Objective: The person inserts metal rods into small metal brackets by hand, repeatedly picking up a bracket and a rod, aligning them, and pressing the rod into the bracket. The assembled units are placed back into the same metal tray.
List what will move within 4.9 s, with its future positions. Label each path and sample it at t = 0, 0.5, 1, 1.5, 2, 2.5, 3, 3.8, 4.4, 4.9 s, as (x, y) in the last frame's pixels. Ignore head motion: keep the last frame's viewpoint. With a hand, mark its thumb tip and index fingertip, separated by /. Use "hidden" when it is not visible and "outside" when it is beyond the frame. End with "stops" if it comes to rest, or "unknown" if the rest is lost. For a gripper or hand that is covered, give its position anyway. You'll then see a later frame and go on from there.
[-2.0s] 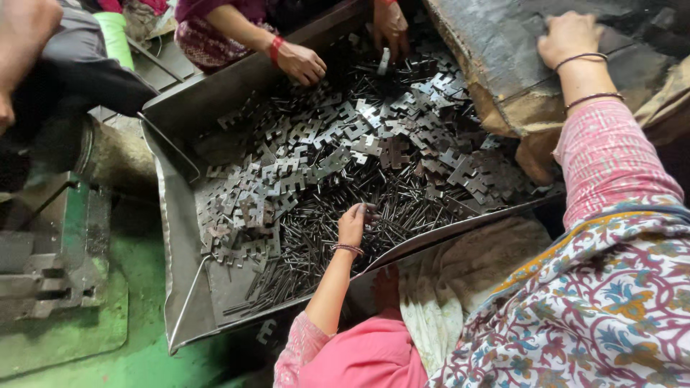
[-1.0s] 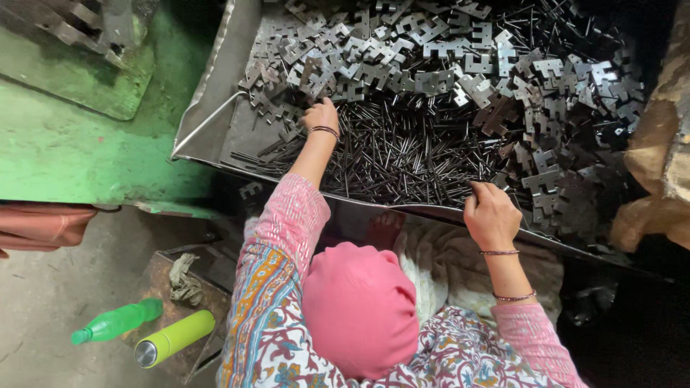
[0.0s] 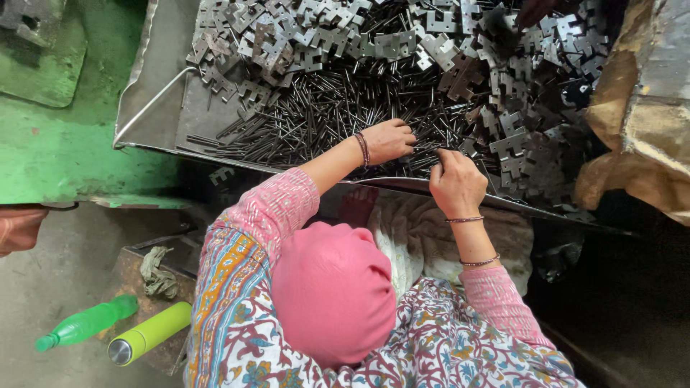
notched metal bracket: (369, 101) (397, 109) (399, 131) (395, 141) (397, 141) (395, 141) (403, 142) (405, 137) (417, 125) hidden
notched metal bracket: hidden hidden hidden (493, 118) (504, 121) (480, 130) (412, 146) (413, 142) (423, 130) hidden
left hand: (401, 151)/(405, 153) (403, 123)/(405, 110) (405, 144)/(412, 109) (398, 119)/(398, 112) (404, 131)/(401, 118) (402, 118)/(407, 114) (403, 129)/(409, 119) (403, 119)/(411, 114) (405, 104)/(419, 111) (408, 111)/(420, 121)
right hand: (439, 163)/(438, 151) (440, 163)/(440, 153) (445, 163)/(444, 149) (494, 130)/(506, 118) (499, 130)/(507, 121) (481, 138)/(482, 124) (421, 160)/(413, 137) (418, 149)/(418, 128) (430, 143)/(434, 121) unknown

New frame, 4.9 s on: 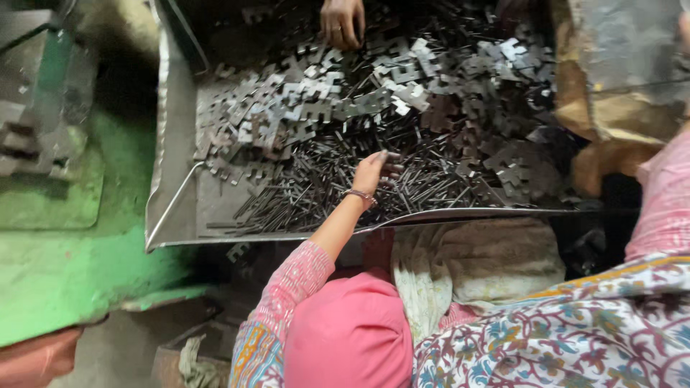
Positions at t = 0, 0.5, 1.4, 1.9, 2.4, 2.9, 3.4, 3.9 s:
notched metal bracket: hidden hidden (333, 148) (354, 166) (371, 174) (362, 167) (363, 164) (369, 165)
notched metal bracket: hidden hidden hidden hidden hidden (480, 155) (474, 158) (435, 152)
left hand: (383, 152)/(397, 157) (340, 152)/(341, 148) (323, 153)/(327, 145) (346, 165)/(346, 163) (372, 161)/(371, 156) (373, 169)/(363, 153) (371, 162)/(367, 154) (375, 165)/(371, 155)

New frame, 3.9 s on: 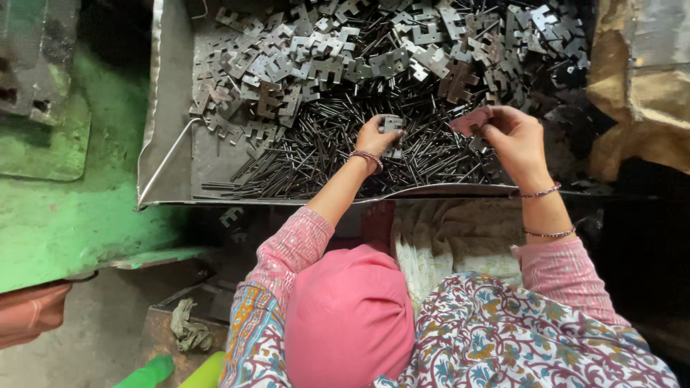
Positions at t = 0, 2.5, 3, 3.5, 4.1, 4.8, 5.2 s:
notched metal bracket: hidden hidden (279, 104) (358, 133) (404, 133) stops
notched metal bracket: hidden hidden hidden hidden hidden (513, 116) (500, 108)
left hand: (399, 132)/(396, 121) (349, 114)/(348, 112) (271, 107)/(269, 103) (352, 127)/(358, 122) (408, 130)/(408, 125) stops
right hand: (487, 127)/(483, 112) (565, 87)/(563, 70) (459, 142)/(457, 127) (461, 145)/(460, 128) (459, 147)/(459, 135) (515, 131)/(524, 109) (512, 108)/(511, 101)

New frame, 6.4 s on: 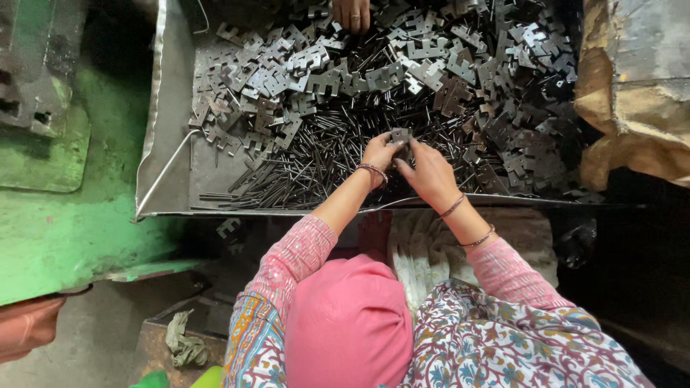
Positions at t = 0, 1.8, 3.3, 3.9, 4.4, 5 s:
notched metal bracket: hidden (285, 113) (410, 144) (406, 147) (409, 152) (413, 152)
notched metal bracket: hidden hidden hidden (498, 172) (445, 149) (430, 140)
left hand: (401, 141)/(406, 136) (305, 126)/(305, 125) (409, 152)/(405, 133) (405, 153)/(405, 140) (403, 150)/(408, 143) (402, 148)/(412, 143)
right hand: (400, 163)/(411, 145) (523, 96)/(520, 85) (425, 147)/(429, 139) (499, 172)/(500, 165) (452, 156)/(441, 148) (433, 143)/(423, 128)

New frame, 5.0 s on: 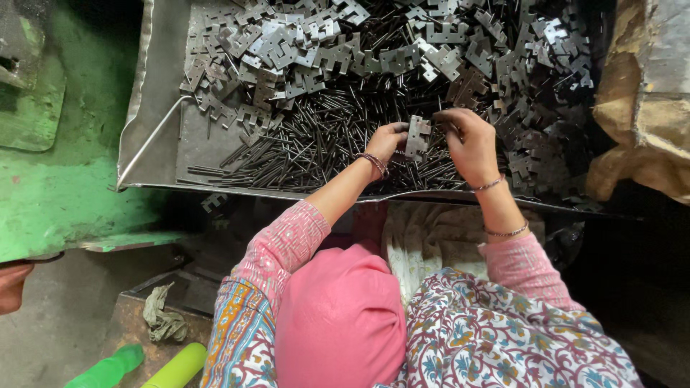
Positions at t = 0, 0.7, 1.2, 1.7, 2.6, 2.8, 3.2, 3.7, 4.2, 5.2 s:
notched metal bracket: (417, 138) (439, 121) hidden hidden hidden hidden hidden hidden hidden hidden
notched metal bracket: hidden hidden hidden (253, 66) hidden hidden hidden hidden (383, 144) (380, 130)
left hand: (406, 133)/(417, 129) (414, 129)/(424, 121) (413, 138)/(422, 132) (261, 75)/(249, 70) (353, 160)/(361, 152) (353, 167)/(359, 158) (361, 159)/(363, 155) (358, 108)/(361, 102) (373, 148)/(380, 141) (388, 126)/(390, 121)
right hand: (444, 132)/(436, 115) (449, 141)/(455, 116) (574, 88)/(583, 69) (533, 107)/(533, 95) (469, 148)/(468, 137) (470, 148)/(470, 137) (470, 149)/(470, 139) (466, 150)/(464, 139) (466, 150)/(464, 139) (496, 146)/(512, 123)

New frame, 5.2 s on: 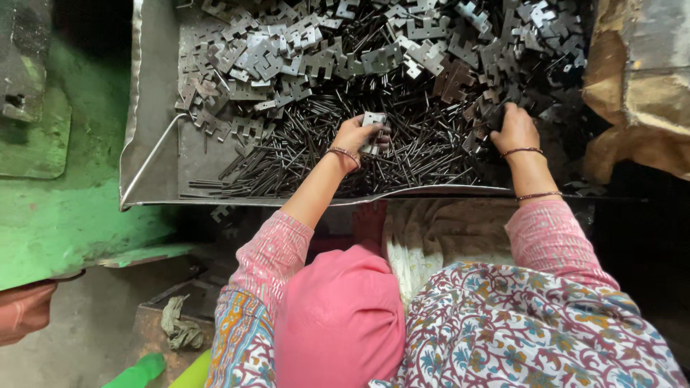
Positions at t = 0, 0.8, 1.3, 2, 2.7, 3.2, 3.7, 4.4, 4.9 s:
notched metal bracket: (373, 131) (376, 135) (375, 125) (399, 116) hidden hidden hidden hidden hidden
notched metal bracket: (491, 116) (451, 115) (382, 132) (404, 121) hidden hidden hidden hidden hidden
notched metal bracket: hidden hidden hidden hidden hidden (257, 86) (277, 88) (362, 143) hidden
left hand: (380, 127)/(382, 122) (379, 123)/(383, 123) (371, 118)/(380, 117) (384, 117)/(391, 106) (381, 128)/(386, 124) (256, 99)/(256, 94) (275, 90)/(270, 83) (352, 138)/(363, 132) (398, 126)/(403, 119)
right hand: (493, 136)/(507, 112) (441, 130)/(455, 114) (380, 138)/(392, 120) (407, 132)/(418, 102) unknown

